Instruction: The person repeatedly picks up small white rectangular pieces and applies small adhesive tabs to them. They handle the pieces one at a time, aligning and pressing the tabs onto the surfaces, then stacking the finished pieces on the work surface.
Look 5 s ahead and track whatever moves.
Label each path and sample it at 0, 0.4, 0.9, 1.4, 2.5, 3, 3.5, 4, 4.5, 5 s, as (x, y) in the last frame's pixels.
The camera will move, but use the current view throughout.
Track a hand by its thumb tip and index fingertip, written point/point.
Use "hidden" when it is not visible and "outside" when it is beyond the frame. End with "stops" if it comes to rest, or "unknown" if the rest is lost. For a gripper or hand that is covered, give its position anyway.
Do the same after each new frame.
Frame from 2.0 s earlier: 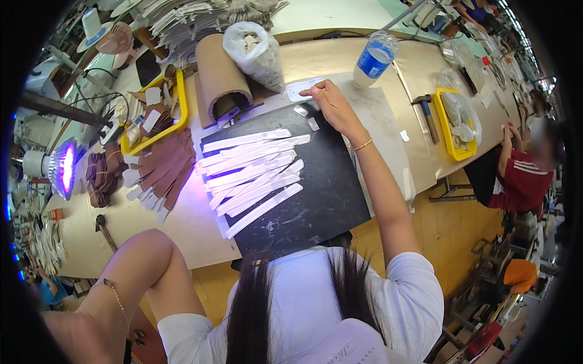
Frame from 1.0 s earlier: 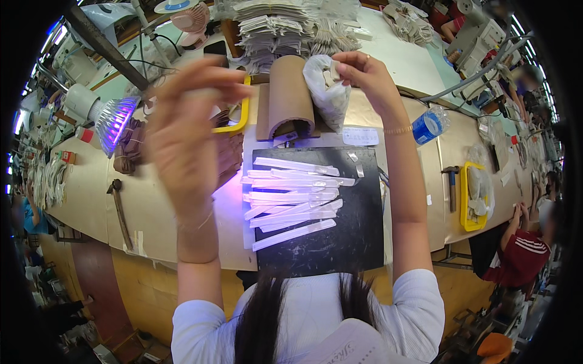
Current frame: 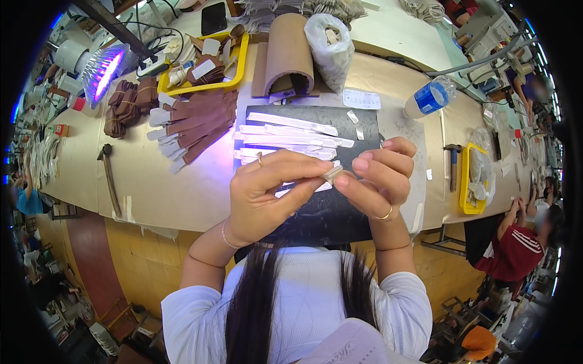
small beige adhesive tab: (333, 173) (338, 185) (340, 187) (339, 183) (320, 162) (325, 177) (326, 186) (328, 87) hidden hidden
left hand: (316, 182)/(324, 167) (317, 189)/(329, 178) (319, 191)/(330, 180) (320, 193)/(330, 170) (314, 168)/(317, 155) (319, 178)/(325, 168) (320, 181)/(327, 177) (324, 88)/(320, 87) (325, 27)/(320, 20) (301, 143)/(304, 131)
right hand: (332, 170)/(331, 183) (335, 182)/(336, 196) (331, 181)/(334, 197) (333, 180)/(334, 191) (348, 164)/(354, 155) (331, 177)/(338, 171) (324, 188)/(336, 184) (384, 182)/(389, 179) (412, 239)/(411, 239) (408, 238)/(410, 240)

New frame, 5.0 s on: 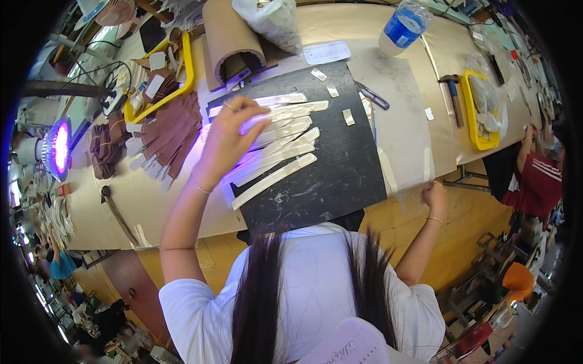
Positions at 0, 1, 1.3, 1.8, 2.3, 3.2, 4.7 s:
white rectangular strip: hidden (280, 133) (287, 140) (295, 158) (289, 202) stops
left hand: (268, 123)/(267, 109) (272, 154)/(270, 147) (276, 160)/(272, 157) (281, 179)/(278, 175) (291, 182)/(287, 168) (286, 160)/(285, 155) (294, 164)/(287, 163)
right hand: (426, 186)/(428, 188) (285, 148)/(284, 140) (289, 154)/(290, 147) (316, 144)/(317, 140) (328, 151)/(331, 149) (296, 157)/(299, 151) (306, 161)/(305, 156)

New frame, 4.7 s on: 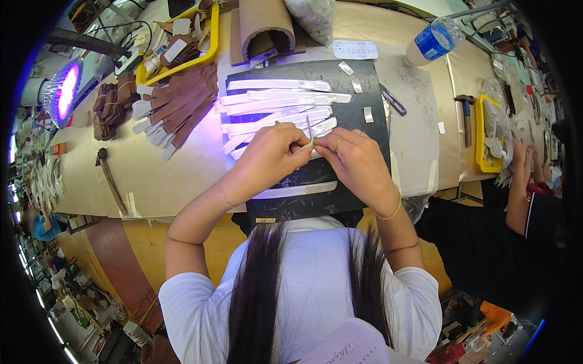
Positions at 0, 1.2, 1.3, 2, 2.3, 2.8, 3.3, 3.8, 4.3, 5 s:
white rectangular strip: (311, 143) (315, 147) (314, 147) (311, 179) (313, 177) (286, 180) stops
left hand: (309, 151)/(301, 149) (313, 154)/(303, 154) (312, 155)/(303, 156) (289, 179)/(286, 173) (286, 178)/(282, 172) outside outside outside (312, 70)/(310, 68) (300, 150)/(301, 136)
right hand: (321, 150)/(321, 144) (322, 149)/(324, 146) (326, 148)/(328, 145) (420, 206)/(420, 208) (417, 204)/(421, 205) (433, 179)/(433, 181) (423, 160)/(424, 160) (388, 114)/(390, 108) (344, 106)/(347, 91) (310, 112)/(317, 122)

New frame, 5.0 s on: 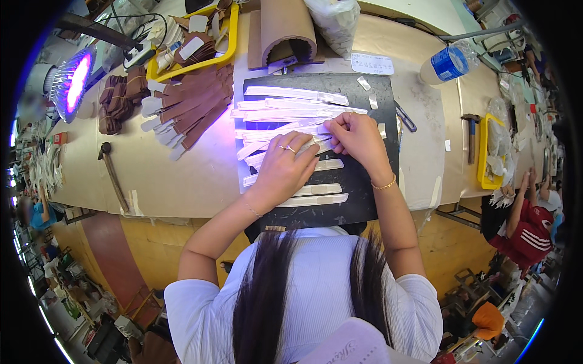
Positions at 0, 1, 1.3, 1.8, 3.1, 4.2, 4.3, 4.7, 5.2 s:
white rectangular strip: hidden (311, 152) (313, 141) (326, 128) (309, 167) (294, 184) (294, 184) (303, 182) (307, 182)
left hand: (313, 161)/(315, 147) (308, 143)/(308, 129) (307, 140)/(303, 132) (322, 136)/(318, 130) (305, 174)/(303, 159) (263, 189)/(252, 184) (256, 190)/(243, 184) (284, 192)/(277, 180) (297, 206)/(299, 192)
right hand: (325, 124)/(331, 133) (355, 132)/(365, 132) (344, 140)/(350, 139) (333, 136)/(338, 129) (350, 160)/(353, 160) (330, 178)/(343, 178) (334, 176)/(346, 177) (354, 178)/(360, 173) (348, 187)/(351, 182)

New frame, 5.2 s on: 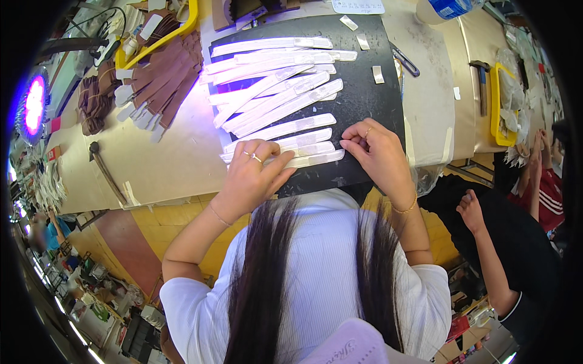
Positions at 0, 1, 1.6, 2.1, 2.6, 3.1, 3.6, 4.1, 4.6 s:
white rectangular strip: (297, 141) (295, 141) (296, 146) (302, 166) (299, 173) (295, 182) stops
white rectangular strip: (288, 128) (288, 128) (288, 128) (288, 128) (288, 128) (286, 128) (296, 125) (308, 117) (294, 156)
left hand: (288, 170)/(288, 154) (276, 160)/(275, 142) (279, 150)/(277, 144) (270, 180)/(262, 175) (274, 180)/(266, 170) (289, 136)/(282, 124) (297, 131)/(294, 129) (302, 127)/(299, 117) (287, 162)/(284, 150)
right hand: (346, 143)/(348, 137) (336, 136)/(338, 128) (330, 140)/(331, 127) (335, 168)/(351, 168) (332, 164)/(340, 150) (342, 134)/(347, 122) (317, 127)/(315, 119) (320, 123)/(320, 115) (385, 111)/(387, 109)

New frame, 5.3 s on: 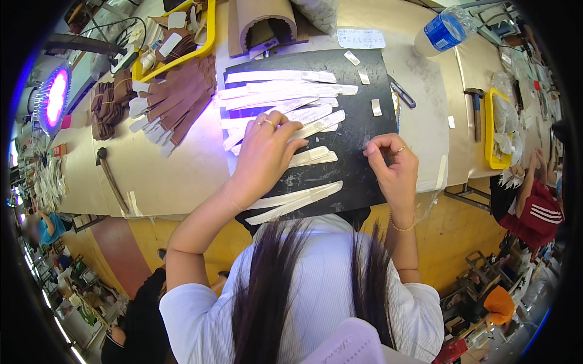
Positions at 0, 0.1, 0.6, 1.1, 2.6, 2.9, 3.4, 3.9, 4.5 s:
white rectangular strip: (308, 118) (311, 115) (309, 128) (320, 129) (312, 153) (316, 163) (306, 190) (308, 186) (292, 195)
left hand: (302, 145)/(298, 127) (307, 139)/(302, 123) (309, 137)/(307, 129) (314, 142)/(312, 132) (310, 159)/(311, 157) (309, 167)/(310, 162) (298, 195)/(295, 186) (298, 193)/(292, 188) (298, 127)/(293, 120)
right hand: (368, 146)/(370, 147) (363, 146)/(364, 147) (339, 138)/(336, 129) (329, 135)/(330, 125) (340, 161)/(342, 146) (350, 152)/(352, 143) (431, 195)/(431, 195) (423, 193)/(424, 196) (422, 134)/(426, 129)

